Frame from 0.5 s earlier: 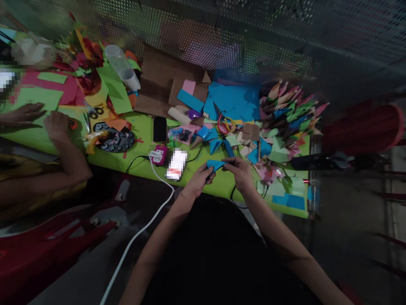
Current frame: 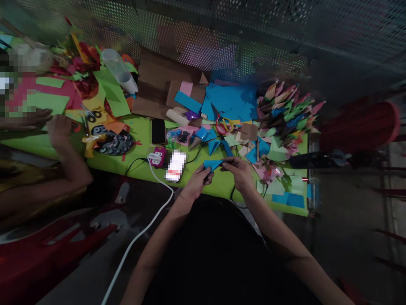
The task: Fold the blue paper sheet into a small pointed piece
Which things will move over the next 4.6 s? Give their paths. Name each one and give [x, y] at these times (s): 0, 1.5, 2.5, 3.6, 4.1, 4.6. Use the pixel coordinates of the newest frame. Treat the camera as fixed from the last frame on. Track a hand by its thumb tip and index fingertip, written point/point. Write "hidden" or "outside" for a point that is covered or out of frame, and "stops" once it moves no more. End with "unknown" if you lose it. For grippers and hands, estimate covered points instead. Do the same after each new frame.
left hand: [215, 167]/[208, 171] [215, 167]/[209, 172] [215, 172]/[214, 175] [211, 168]/[209, 177] [206, 166]/[207, 174] [210, 169]/[206, 177]
right hand: [221, 163]/[223, 162] [220, 162]/[221, 161] [221, 161]/[223, 164] [218, 166]/[224, 170] [218, 169]/[223, 173] [216, 172]/[219, 178]

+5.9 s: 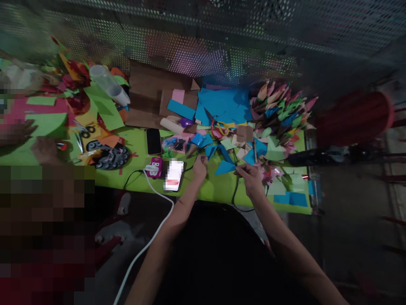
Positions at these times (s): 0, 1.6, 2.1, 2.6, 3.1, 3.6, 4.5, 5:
small folded blue paper triangle: [210, 152] [215, 169] hidden hidden hidden hidden hidden hidden
left hand: [207, 158]/[207, 158] [215, 169]/[213, 167] [212, 164]/[220, 165] [217, 167]/[218, 165] [215, 169]/[216, 167] [223, 173]/[222, 177] [217, 171]/[217, 178] [219, 172]/[216, 178]
right hand: [235, 168]/[236, 170] [233, 173]/[230, 172] [224, 178]/[219, 175] [225, 180]/[220, 178] [226, 176]/[225, 171] [226, 168]/[230, 173] [221, 177]/[222, 169] [224, 173]/[223, 167]

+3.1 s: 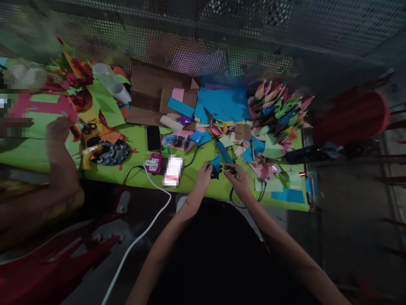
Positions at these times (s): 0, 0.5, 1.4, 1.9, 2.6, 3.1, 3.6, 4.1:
left hand: [213, 164]/[214, 163] [220, 168]/[220, 172] [215, 166]/[214, 173] [216, 168]/[213, 173] [213, 173]/[212, 179] [210, 170]/[211, 175] [213, 171]/[213, 176] [210, 169]/[210, 175]
right hand: [223, 171]/[222, 166] [223, 162]/[227, 168] [218, 171]/[219, 164] [221, 167]/[220, 162] stops

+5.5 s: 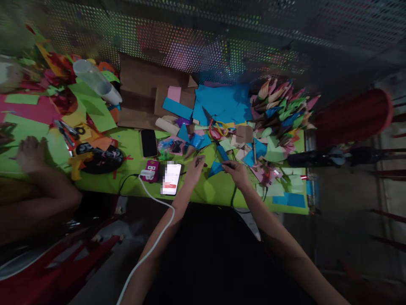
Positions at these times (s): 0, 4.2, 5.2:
blue paper sheet: [216, 169] [205, 172] [207, 172]
left hand: [207, 161]/[208, 161] [204, 175]/[203, 172] [204, 185]/[208, 176]
right hand: [221, 166]/[219, 165] [257, 157]/[255, 151] [246, 179]/[244, 172]

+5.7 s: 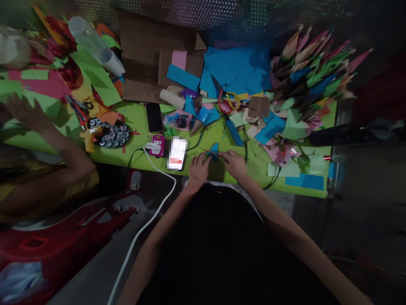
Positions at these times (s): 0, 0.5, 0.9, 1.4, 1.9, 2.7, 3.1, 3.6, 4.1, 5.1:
left hand: [206, 165]/[211, 156] [207, 164]/[215, 156] [207, 163]/[215, 156] [211, 159]/[215, 157] [213, 158]/[215, 157] [212, 159]/[215, 158] [210, 161]/[214, 158] [210, 169]/[216, 162] [210, 172]/[216, 165] [211, 172]/[216, 160]
right hand: [224, 159]/[218, 155] [222, 163]/[217, 158] [219, 162]/[217, 161] [220, 158]/[219, 160] [223, 157]/[221, 156] [220, 160]/[217, 158] [220, 159]/[217, 158] [219, 160]/[217, 161] [218, 162]/[216, 164] [221, 168]/[216, 160]

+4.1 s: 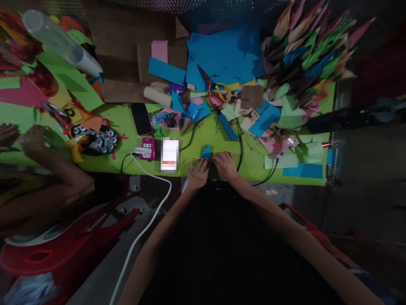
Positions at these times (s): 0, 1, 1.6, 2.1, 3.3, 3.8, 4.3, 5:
left hand: [206, 171]/[211, 162] [207, 170]/[211, 158] [210, 168]/[211, 155] [206, 171]/[208, 158] [206, 167]/[209, 154] [207, 165]/[209, 152] [207, 163]/[209, 151] [208, 161]/[209, 148]
right hand: [213, 159]/[212, 161] [216, 166]/[211, 158] [216, 168]/[212, 160] [215, 164]/[212, 154] [214, 168]/[209, 156] [214, 167]/[209, 155] [213, 167]/[210, 154] [213, 165]/[210, 151]

